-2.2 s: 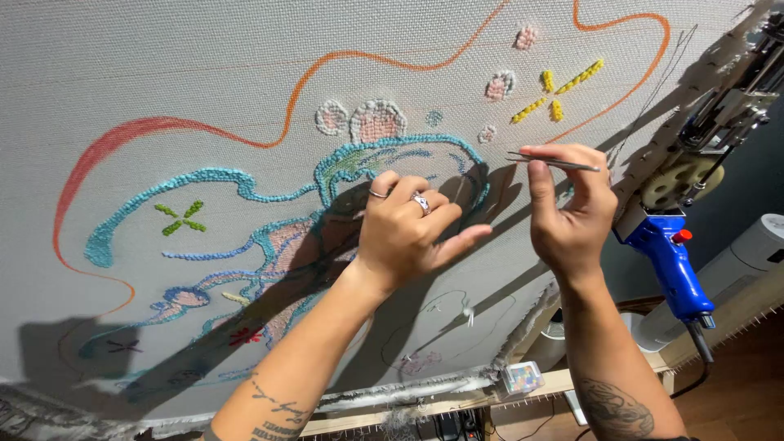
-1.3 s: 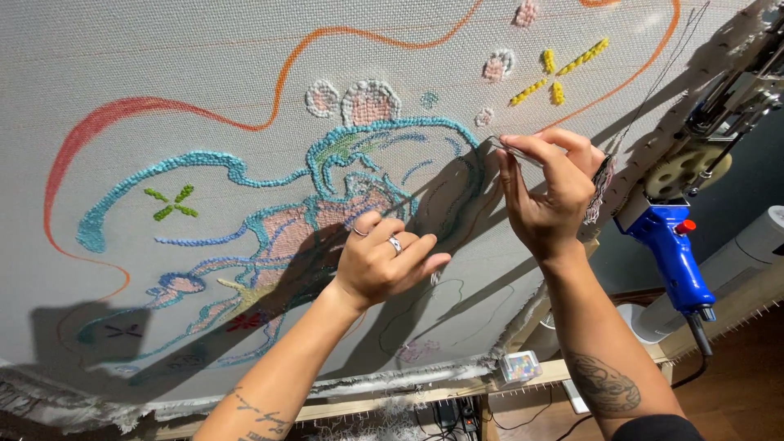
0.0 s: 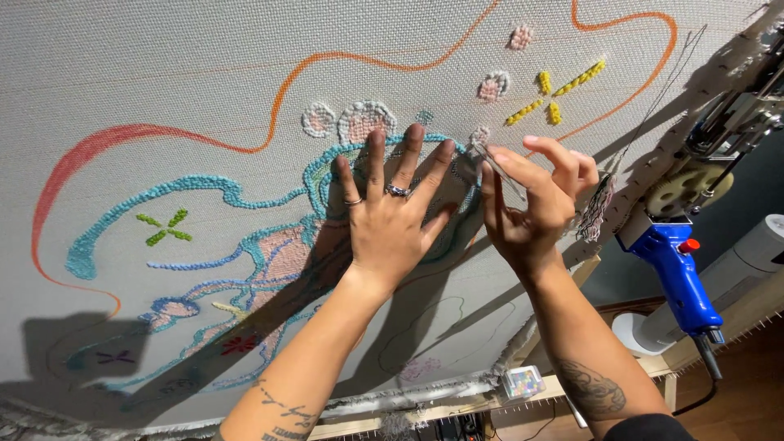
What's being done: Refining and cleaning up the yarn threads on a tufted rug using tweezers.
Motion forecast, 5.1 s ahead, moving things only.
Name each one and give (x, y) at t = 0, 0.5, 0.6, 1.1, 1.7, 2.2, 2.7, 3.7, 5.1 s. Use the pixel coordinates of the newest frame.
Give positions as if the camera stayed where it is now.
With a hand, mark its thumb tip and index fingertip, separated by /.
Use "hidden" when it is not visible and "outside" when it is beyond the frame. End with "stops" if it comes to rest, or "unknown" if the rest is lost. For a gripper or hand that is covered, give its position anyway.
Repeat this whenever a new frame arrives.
metal tweezers: (502, 174) (501, 180) (500, 170) (501, 195) (501, 197) (503, 181) (505, 169) (513, 176) (507, 157)
left hand: (453, 206)/(455, 145) (457, 202)/(455, 145) (456, 204)/(456, 145) (456, 204)/(458, 147) (457, 204)/(457, 146) (456, 204)/(457, 147) (457, 198)/(455, 144) (483, 162)/(465, 130) (457, 184)/(453, 192)
right hand: (485, 160)/(493, 158) (482, 166)/(490, 165) (485, 156)/(493, 153) (480, 179)/(488, 179) (478, 180)/(486, 179) (482, 164)/(487, 161) (486, 151)/(492, 148) (488, 162)/(502, 160) (487, 142)/(492, 141)

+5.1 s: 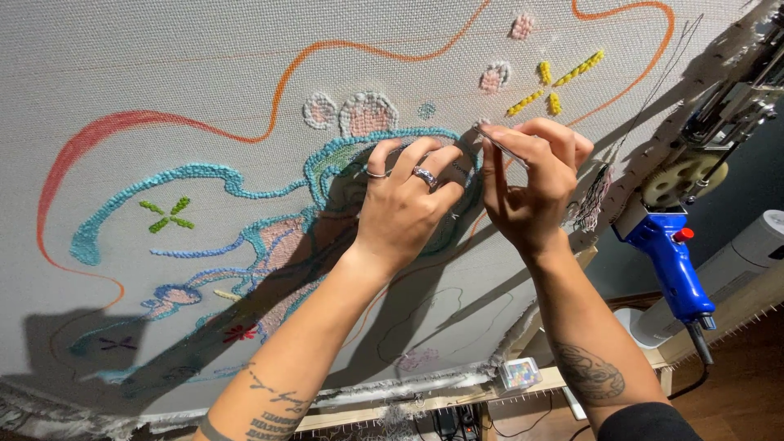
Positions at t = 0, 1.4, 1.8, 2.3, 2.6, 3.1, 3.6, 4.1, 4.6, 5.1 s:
metal tweezers: (508, 151) (506, 151) (514, 163) (497, 149) (508, 173) (504, 150) (494, 148) (503, 151) (502, 155) (505, 170)
left hand: (458, 178)/(454, 186) (508, 263)/(451, 211) (496, 220)/(457, 138) (470, 163)/(461, 113) (453, 162)/(452, 112) (443, 164)/(449, 117) stops
right hand: (488, 136)/(493, 134) (479, 139)/(494, 133) (495, 155)/(498, 145) (478, 135)/(488, 134) (484, 157)/(489, 159) (489, 131)/(488, 134) (474, 134)/(480, 131) (486, 136)/(492, 133) (483, 143)/(492, 140) (482, 153)/(487, 153)

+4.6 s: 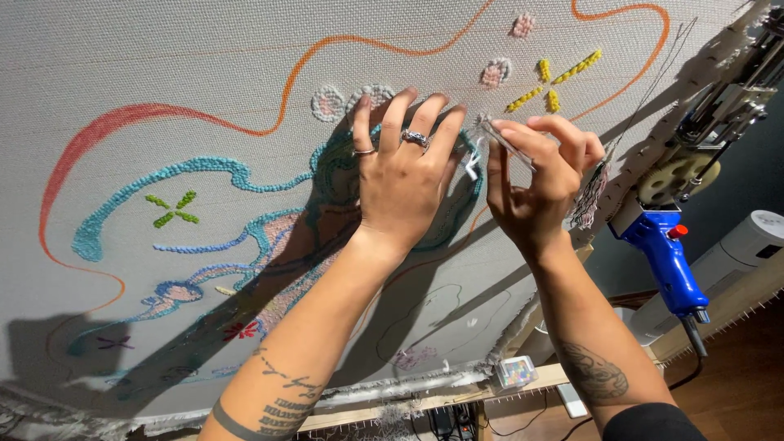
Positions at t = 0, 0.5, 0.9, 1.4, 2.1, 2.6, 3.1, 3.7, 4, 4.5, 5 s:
metal tweezers: (510, 147) (512, 161) (502, 141) (506, 152) (503, 150) (511, 163) (511, 171) (543, 148) (524, 142) (527, 148) (528, 157)
left hand: (450, 158)/(461, 109) (451, 156)/(459, 109) (447, 159)/(460, 108) (448, 157)/(458, 107) (451, 153)/(463, 108) (451, 149)/(459, 106) (448, 151)/(458, 107) (492, 194)/(460, 195) (486, 167)/(476, 135) (482, 168)/(476, 120) (483, 168)/(478, 119)
right hand: (491, 135)/(500, 132) (490, 145)/(495, 145) (485, 124)/(493, 123) (485, 137)/(496, 135) (489, 137)/(496, 133) (501, 150)/(506, 146) (493, 158)/(500, 156) (521, 151)/(529, 140) (507, 138)/(513, 127) (507, 146)/(514, 133) (512, 152)/(516, 143)

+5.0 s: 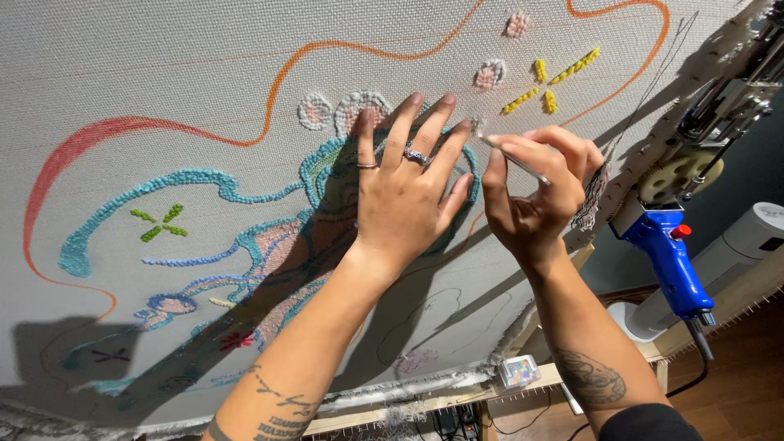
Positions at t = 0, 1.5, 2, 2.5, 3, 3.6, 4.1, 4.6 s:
metal tweezers: (516, 159) (505, 169) (502, 157) (500, 148) (499, 153) (503, 154) (518, 176) (524, 155)
left hand: (472, 171)/(464, 121) (467, 173)/(463, 120) (466, 173)/(462, 121) (464, 173)/(462, 121) (463, 176)/(461, 121) (463, 174)/(462, 119) (473, 175)/(465, 120) (481, 194)/(460, 190)
right hand: (500, 154)/(503, 146) (494, 162)/(499, 157) (486, 150)/(489, 142) (480, 142)/(489, 135) (479, 147)/(491, 140) (483, 151)/(496, 140) (489, 177)/(497, 166) (502, 156)/(509, 145)

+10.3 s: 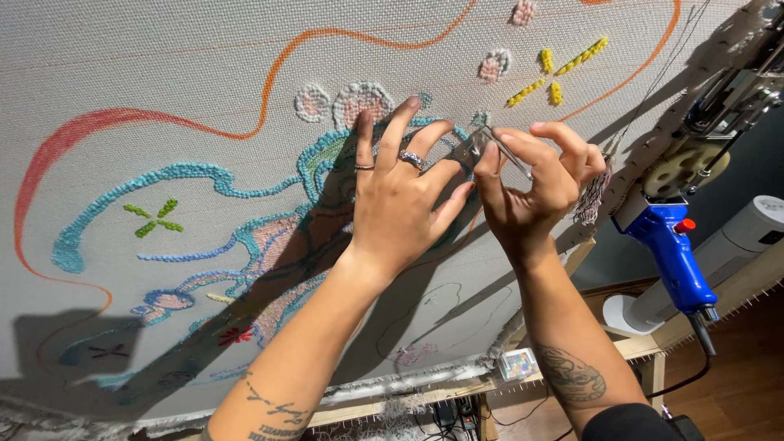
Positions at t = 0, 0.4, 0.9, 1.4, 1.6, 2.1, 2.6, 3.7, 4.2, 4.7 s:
metal tweezers: (510, 154) (535, 161) (504, 144) (512, 153) (506, 147) (508, 151) (512, 153) (522, 165) (546, 166) (535, 157)
left hand: (467, 181)/(456, 163) (467, 180)/(450, 172) (463, 180)/(453, 165) (467, 182)/(453, 167) (463, 183)/(452, 167) (465, 183)/(455, 165) (467, 181)/(453, 166) (468, 159)/(459, 149) (486, 123)/(476, 103) (485, 133)/(473, 122)
right hand: (488, 149)/(499, 138) (519, 155)/(522, 144) (485, 139)/(493, 128) (492, 150)/(501, 136) (485, 144)/(491, 130) (488, 150)/(496, 137) (495, 151)/(501, 139) (502, 156)/(509, 148) (525, 154)/(541, 147) (507, 141)/(521, 136)

